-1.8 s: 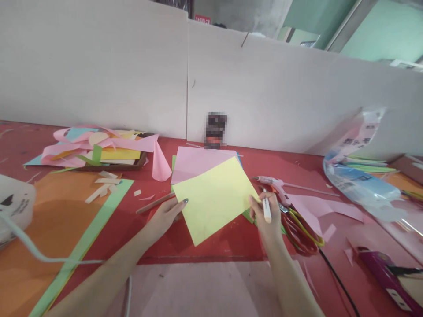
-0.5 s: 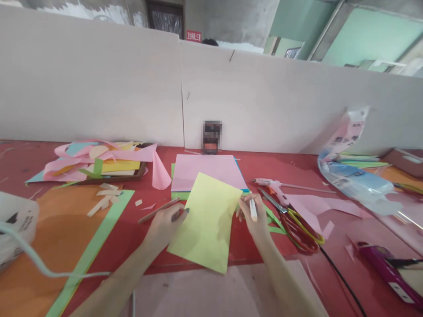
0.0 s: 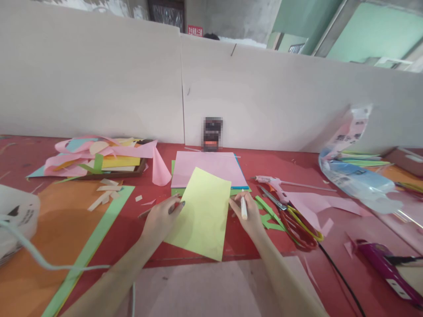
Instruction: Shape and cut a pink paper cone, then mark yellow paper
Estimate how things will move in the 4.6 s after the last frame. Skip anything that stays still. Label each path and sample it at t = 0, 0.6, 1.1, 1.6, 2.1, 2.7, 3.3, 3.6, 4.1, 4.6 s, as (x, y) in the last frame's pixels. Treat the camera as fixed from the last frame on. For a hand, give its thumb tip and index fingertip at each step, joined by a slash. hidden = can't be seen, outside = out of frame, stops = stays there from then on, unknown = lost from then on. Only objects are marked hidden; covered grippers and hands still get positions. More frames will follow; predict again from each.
white marker pen: (244, 207) (249, 215) (233, 209) stops
left hand: (182, 203)/(181, 205) (190, 214)/(189, 211) (187, 213)/(189, 212) stops
right hand: (231, 201)/(237, 202) (239, 201)/(228, 201) (223, 202)/(228, 213) stops

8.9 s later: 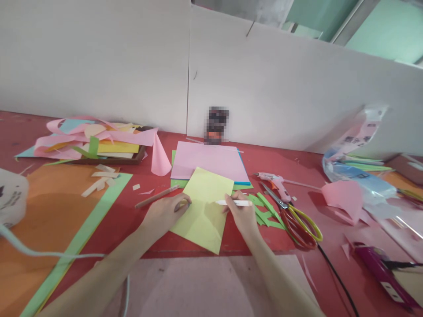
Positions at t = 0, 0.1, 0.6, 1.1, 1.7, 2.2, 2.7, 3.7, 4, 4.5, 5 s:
right hand: (227, 195)/(230, 206) (226, 196)/(229, 206) (226, 195)/(230, 205) (223, 198)/(228, 208) (227, 195)/(232, 205) (230, 194)/(234, 204) (229, 194)/(233, 204) (230, 193)/(233, 204) (234, 192)/(236, 204) (233, 193)/(237, 204) (234, 196)/(239, 205)

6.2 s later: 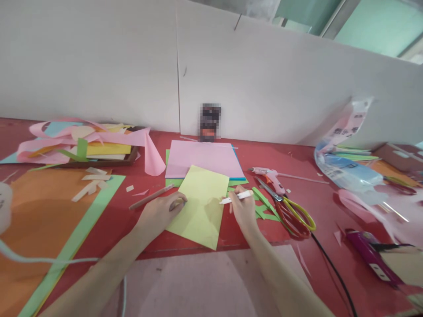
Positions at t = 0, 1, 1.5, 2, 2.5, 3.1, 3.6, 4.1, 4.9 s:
left hand: (181, 204)/(183, 203) (182, 203)/(183, 201) (182, 203)/(184, 196) (183, 203)/(182, 192) (178, 197)/(172, 205) (178, 199)/(170, 207) (184, 202)/(184, 195) (185, 205)/(186, 199) (185, 206)/(186, 200)
right hand: (231, 194)/(236, 202) (238, 189)/(236, 195) (230, 193)/(234, 188) (227, 195)/(232, 191) (226, 194)/(231, 189) (241, 185)/(230, 190) (228, 189)/(222, 196) (227, 190)/(234, 200) (229, 189)/(236, 202)

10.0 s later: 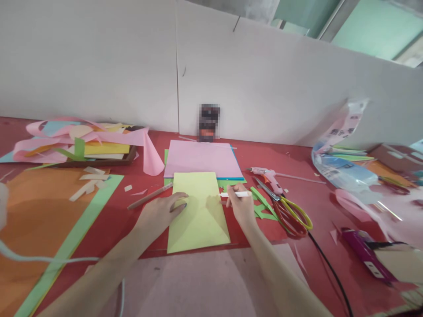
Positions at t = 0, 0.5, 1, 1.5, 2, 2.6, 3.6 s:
white marker pen: (235, 195) (241, 193) (228, 198) (212, 207) (213, 210) (207, 214) (200, 210)
left hand: (184, 205)/(185, 198) (184, 205)/(186, 199) (184, 201)/(189, 189) (191, 209)/(191, 202) (191, 214)/(195, 210) (199, 220)/(201, 213) (192, 216)/(198, 204)
right hand: (228, 187)/(231, 197) (236, 185)/(238, 194) (227, 196)/(226, 196) (211, 207)/(212, 207) (207, 210)/(207, 210) (205, 213)/(203, 221) (209, 210)/(213, 212)

